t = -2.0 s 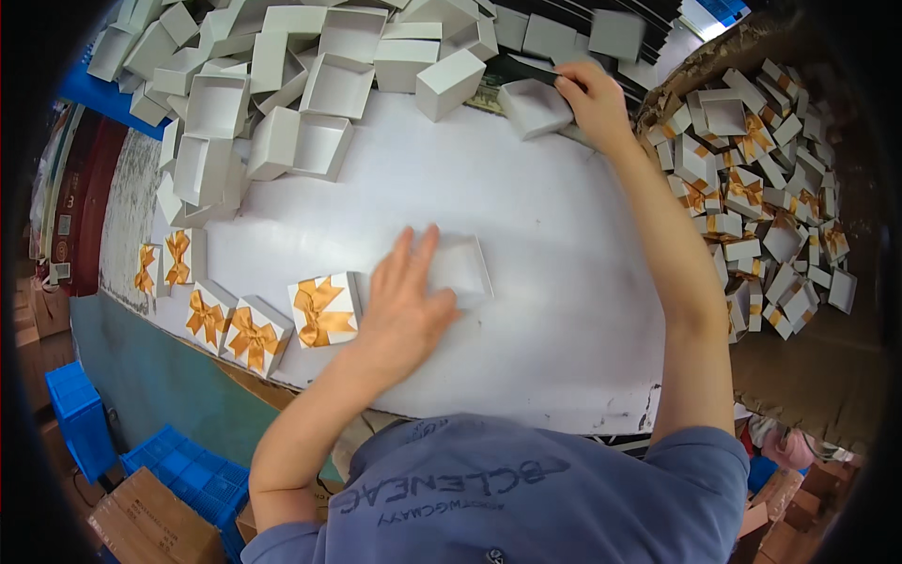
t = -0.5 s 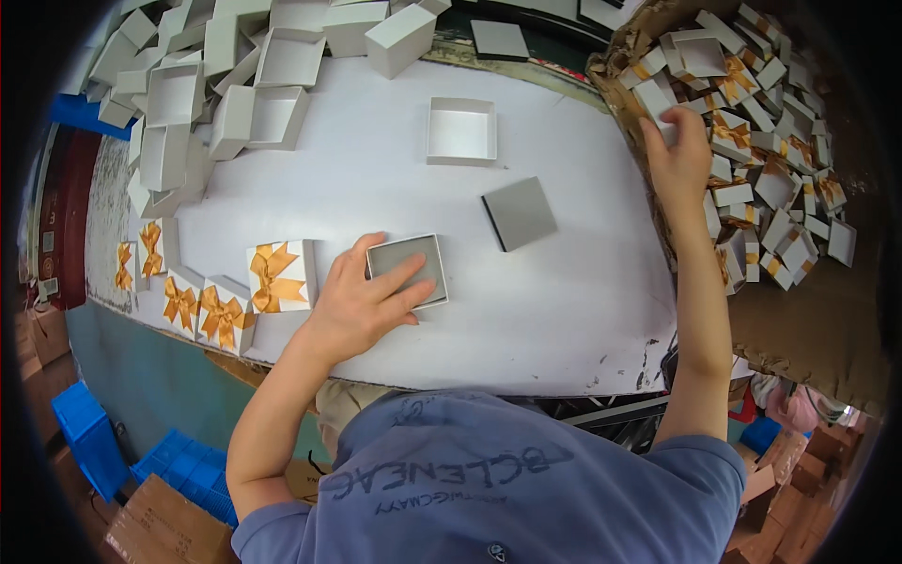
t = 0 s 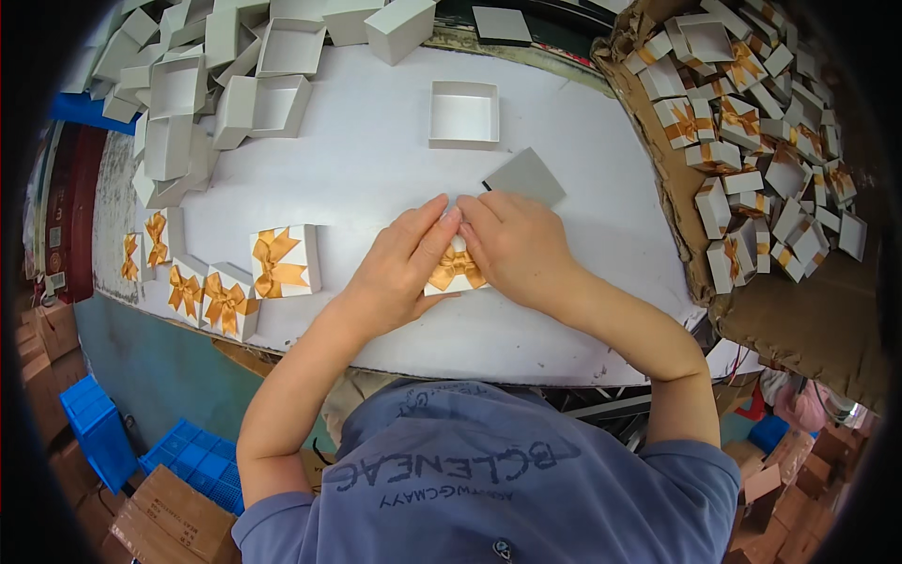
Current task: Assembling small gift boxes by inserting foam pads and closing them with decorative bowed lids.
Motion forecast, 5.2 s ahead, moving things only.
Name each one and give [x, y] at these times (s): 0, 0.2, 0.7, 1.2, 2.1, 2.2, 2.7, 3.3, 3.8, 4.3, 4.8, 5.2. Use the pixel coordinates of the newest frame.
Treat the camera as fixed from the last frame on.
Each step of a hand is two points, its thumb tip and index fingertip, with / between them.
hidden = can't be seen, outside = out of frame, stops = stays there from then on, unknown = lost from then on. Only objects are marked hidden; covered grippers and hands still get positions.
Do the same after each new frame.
white lid with gold bow: [454, 264] [447, 258] [243, 345] stops
white box base: [464, 114] [464, 114] [490, 160] [431, 231] hidden hidden hidden hidden hidden hidden hidden hidden
grey foam pad: [524, 180] [524, 180] [529, 187] [430, 230] hidden hidden hidden hidden hidden hidden hidden hidden
white lid with gold bow: hidden hidden hidden [669, 83] [394, 212] [309, 226] [271, 249] stops
white box base: [280, 106] [280, 106] [280, 106] [280, 106] [280, 106] [280, 106] [379, 158] [404, 213] [440, 225] [419, 229] hidden hidden
grey foam pad: [500, 24] [500, 24] [500, 24] [500, 24] [500, 24] [498, 22] [413, 128] [403, 211] [441, 225] [419, 232] hidden hidden
white lid with gold bow: hidden hidden hidden hidden hidden hidden hidden [664, 78] [519, 69] [430, 181] [433, 226] [288, 232]
left hand: [451, 295]/[460, 218] [427, 296]/[434, 222] [475, 202]/[483, 156] [416, 282]/[449, 235] [389, 256]/[371, 168] [326, 265]/[293, 191] [390, 205]/[377, 156] [400, 258]/[422, 210] [432, 272]/[433, 219] [421, 257]/[363, 168] [431, 274]/[426, 179] [310, 271]/[259, 215]
right hand: [464, 231]/[458, 208] [472, 229]/[472, 198] [558, 212]/[559, 198] [650, 99]/[657, 91] [465, 117]/[460, 91] [496, 37]/[498, 19] [450, 158]/[432, 145] [662, 76]/[684, 68] [562, 137]/[581, 106] [435, 153]/[430, 156] [446, 205]/[439, 191] [539, 2]/outside

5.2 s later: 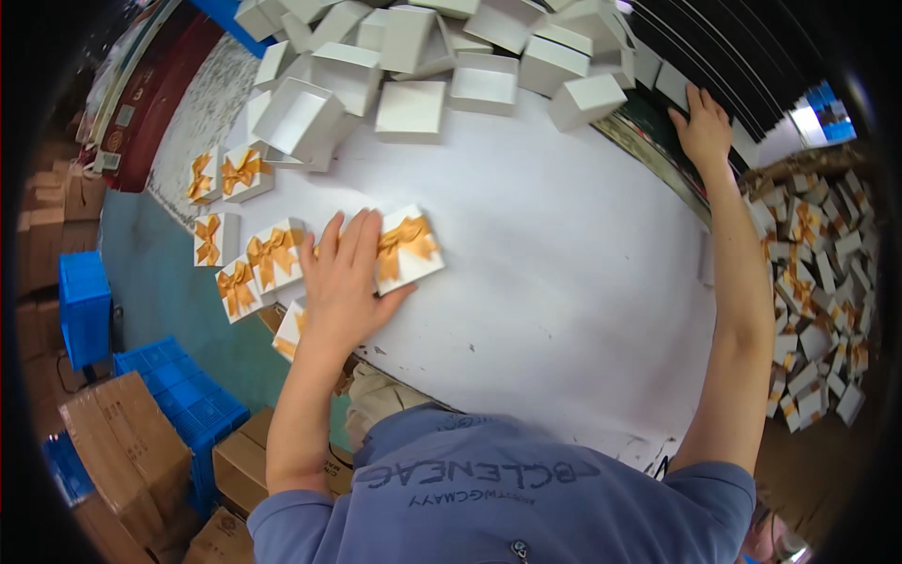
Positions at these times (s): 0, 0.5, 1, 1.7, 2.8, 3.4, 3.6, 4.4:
white lid with gold bow: [404, 248] [334, 246] stops
white box base: [297, 120] [314, 114] [561, 341] [541, 355] hidden hidden hidden hidden
grey foam pad: [676, 87] [609, 161] [575, 335] hidden hidden hidden hidden hidden
white lid with gold bow: [727, 259] [727, 259] [727, 259] [560, 332] [283, 278] stops
white box base: hidden hidden [494, 240] [494, 240] [538, 287] [492, 297] [523, 304] hidden
grey foam pad: hidden hidden hidden hidden [555, 273] [486, 288] [517, 293] hidden
white lid with gold bow: hidden hidden [754, 219] [754, 219] [754, 219] [724, 219] [644, 258] [541, 318]
left hand: [401, 287]/[374, 215] [346, 158]/[312, 123] [536, 359]/[551, 299] [526, 368]/[555, 310] [535, 315]/[527, 239] [460, 330]/[500, 306] [487, 332]/[535, 316] [506, 330]/[547, 276]
right hand: [676, 111]/[691, 83] [632, 190]/[630, 168] [598, 370]/[587, 354] [559, 364]/[570, 306] [576, 311]/[576, 307] [712, 226]/[723, 211] [650, 234]/[648, 224] [547, 302]/[553, 271]

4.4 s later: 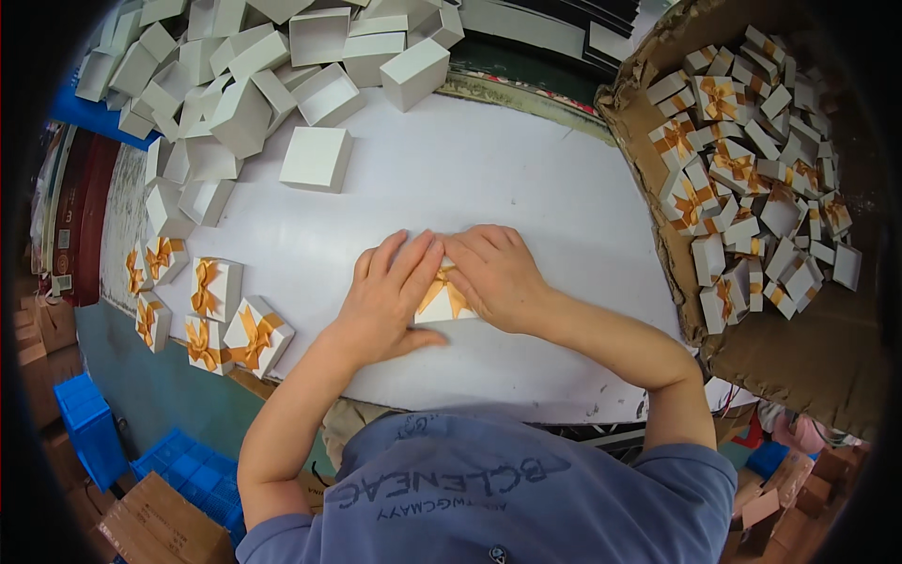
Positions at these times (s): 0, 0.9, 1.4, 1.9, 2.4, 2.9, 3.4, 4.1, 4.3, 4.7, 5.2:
white lid with gold bow: [445, 292] [241, 272] stops
white box base: [316, 158] [342, 181] [479, 294] [441, 293] hidden hidden hidden hidden hidden hidden hidden
grey foam pad: hidden [543, 131] [484, 283] [440, 292] hidden hidden hidden hidden hidden hidden hidden
white lid with gold bow: hidden hidden [686, 208] [670, 201] [507, 307] [395, 297] [289, 287] stops
white box base: [414, 73] [414, 73] [414, 73] [414, 73] [414, 73] [414, 73] [426, 166] [477, 303] [445, 302] [481, 332] hidden
grey foam pad: hidden hidden hidden hidden hidden [539, 169] [550, 168] [473, 293] [440, 299] hidden hidden
long grey foam strip: hidden [497, 84] [523, 134] [523, 134] [523, 134] [525, 132] [532, 158] [532, 158] [532, 158] [532, 158] [522, 156]
white lid with gold bow: hidden hidden hidden hidden hidden hidden hidden [714, 262] [706, 245] [493, 296] [414, 284]
left hand: [426, 315]/[439, 249] [333, 218]/[345, 133] [476, 329]/[476, 241] [424, 332]/[464, 300] [479, 322]/[506, 257] [374, 250]/[359, 167] [410, 202]/[410, 186] [474, 339]/[475, 278] [434, 344]/[454, 310] [459, 337]/[466, 265] [387, 313]/[392, 244]
right hand: [449, 275]/[442, 243] [537, 154]/[536, 136] [494, 323]/[486, 318] [662, 218]/[682, 192] [504, 327]/[497, 307] [547, 192]/[531, 150] [555, 203]/[552, 173] [488, 335]/[478, 323] [691, 260]/[700, 248] [494, 266]/[481, 250] [553, 233]/[524, 208]

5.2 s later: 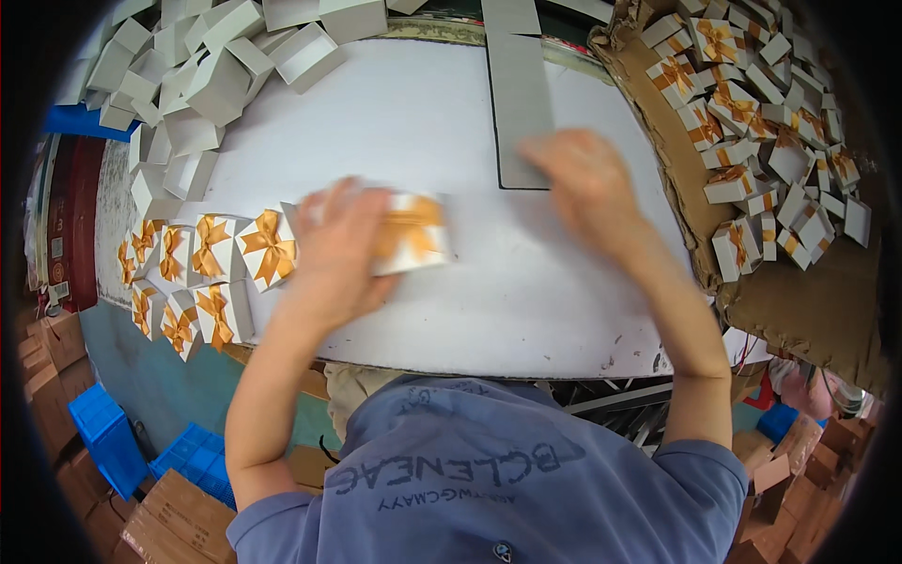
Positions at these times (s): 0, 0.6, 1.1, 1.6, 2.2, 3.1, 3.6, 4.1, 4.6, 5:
long grey foam strip: [519, 93] [539, 61] [539, 61] [539, 61] [539, 61] [539, 61] [539, 61] [539, 61] [528, 52] [519, 67]
white lid with gold bow: [409, 233] [208, 203] stops
white box base: [304, 56] [423, 167] [511, 226] [441, 235] hidden hidden hidden hidden hidden hidden
grey foam pad: hidden [465, 147] [507, 217] [441, 238] hidden hidden hidden hidden hidden hidden
white lid with gold bow: hidden hidden [690, 81] [669, 81] [488, 234] [274, 236] [274, 236] [274, 236] hidden hidden
white box base: hidden [309, 106] [309, 106] [309, 106] [309, 106] [433, 174] [428, 218] hidden hidden hidden
grey foam pad: hidden hidden hidden hidden hidden [454, 170] [424, 220] hidden hidden hidden
white lid with gold bow: hidden hidden hidden hidden hidden hidden [744, 120] [490, 226] [328, 201] [250, 236]
white box base: hidden hidden hidden hidden hidden [276, 74] [276, 74] [276, 74] [276, 74] [414, 136]
left hand: [384, 270]/[385, 195] [425, 195]/[420, 131] [497, 270]/[517, 174] [435, 285]/[459, 251] [470, 277]/[493, 191] [440, 209]/[421, 140] [421, 265]/[448, 220] [478, 264]/[498, 178] [328, 230]/[288, 157] [415, 183]/[395, 120]
right hand: [557, 176]/[525, 149] [518, 171]/[501, 145] [516, 256]/[523, 250] [661, 99]/[691, 78] [511, 275]/[484, 224] [497, 201]/[475, 193] [731, 122]/[752, 123] [497, 198]/[498, 183] [554, 81]/[516, 60] [540, 112]/[504, 95]

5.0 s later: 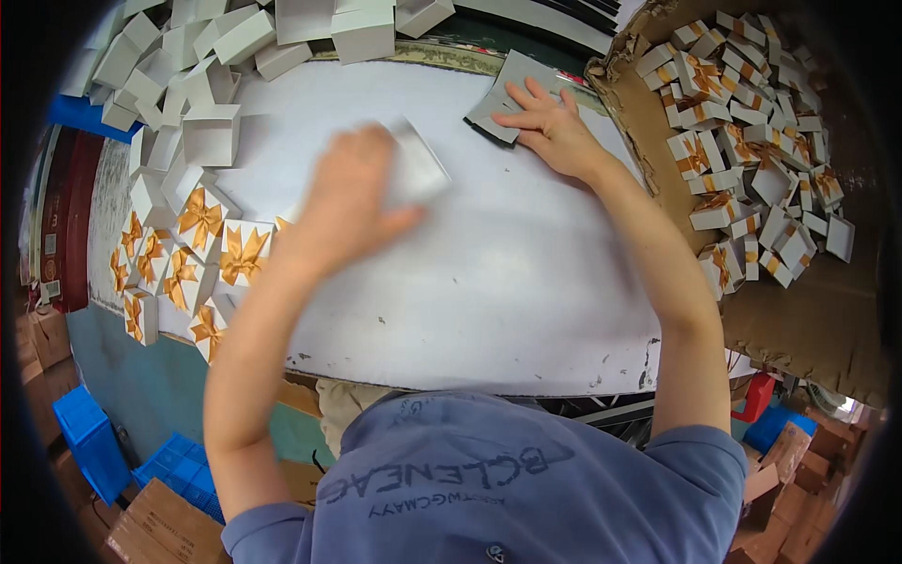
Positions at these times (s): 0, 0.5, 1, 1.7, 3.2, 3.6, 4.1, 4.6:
long grey foam strip: [510, 96] [528, 112] [528, 112] [528, 112] [437, 262] [482, 273] hidden hidden
white box base: [410, 164] [500, 261] [454, 267] hidden hidden hidden hidden hidden
grey foam pad: [496, 118] [486, 249] [450, 266] hidden hidden hidden hidden hidden
white lid with gold bow: hidden hidden [662, 147] [448, 217] [179, 186] stops
white box base: hidden hidden [206, 139] [206, 139] [441, 263] [489, 272] hidden hidden
white lid with gold bow: hidden hidden hidden hidden [686, 180] [488, 231] [473, 262] [233, 244]
left hand: [409, 209]/[390, 147] [491, 300]/[503, 221] [443, 308]/[469, 260] [428, 253]/[435, 169] [428, 308]/[457, 273] [473, 293]/[466, 202] [460, 296]/[471, 216] [389, 200]/[395, 109]
right hand: [528, 138]/[494, 122] [496, 292]/[478, 273] [653, 168]/[678, 141] [511, 201]/[507, 159] [643, 194]/[653, 178] [503, 207]/[490, 191] [490, 238]/[476, 210] [494, 24]/[489, 10]

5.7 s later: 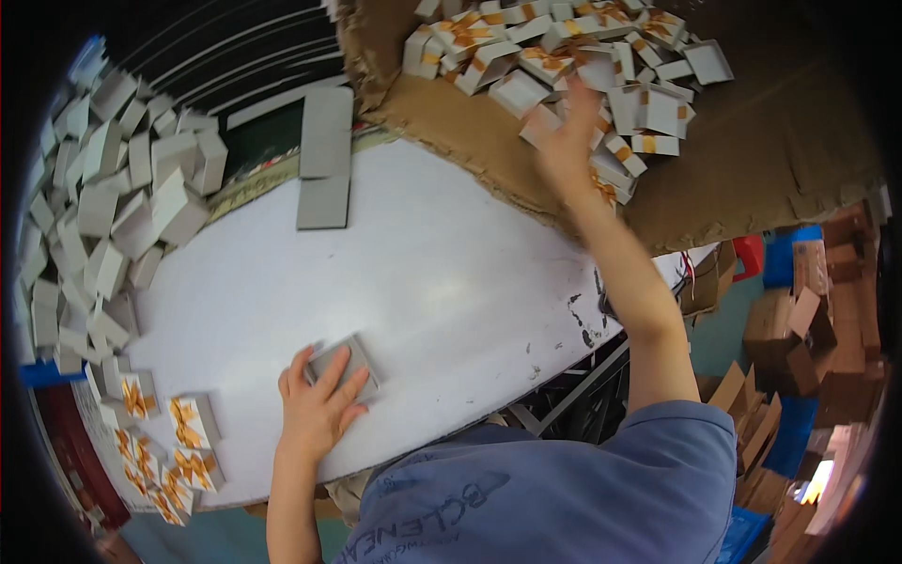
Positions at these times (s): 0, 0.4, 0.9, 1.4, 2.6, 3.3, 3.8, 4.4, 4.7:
white box base: [342, 371] [344, 406] [338, 392] [286, 412] hidden hidden hidden hidden hidden
grey foam pad: [342, 369] [343, 407] [339, 391] [297, 398] hidden hidden hidden hidden hidden
long grey foam strip: [326, 158] [326, 158] [326, 158] [326, 158] [326, 158] [258, 247] stops
white lid with gold bow: hidden hidden hidden [325, 327] [320, 386] [188, 442] stops
white box base: hidden hidden hidden hidden [111, 418] [111, 415] [226, 409] [276, 426] [272, 430]
grey foam pad: hidden hidden hidden hidden hidden hidden [255, 327] [296, 412] [297, 415]
white lid with gold bow: hidden hidden [357, 166] [292, 238] [292, 238] hidden hidden [311, 303] [283, 364]
left hand: [364, 409]/[360, 374] [362, 434]/[360, 415] [360, 418]/[361, 402] [325, 422]/[310, 405] [333, 416]/[283, 363] [115, 387]/[105, 413] [268, 429]/[249, 410] [322, 439]/[305, 413] [320, 434]/[278, 400]
right hand: [525, 109]/[563, 82] [651, 90]/[656, 103] [520, 84]/[521, 85] [384, 329]/[384, 287] [352, 407]/[304, 377] [278, 284]/[238, 276] [280, 312]/[251, 318] [333, 358]/[318, 340] [270, 329]/[267, 320]

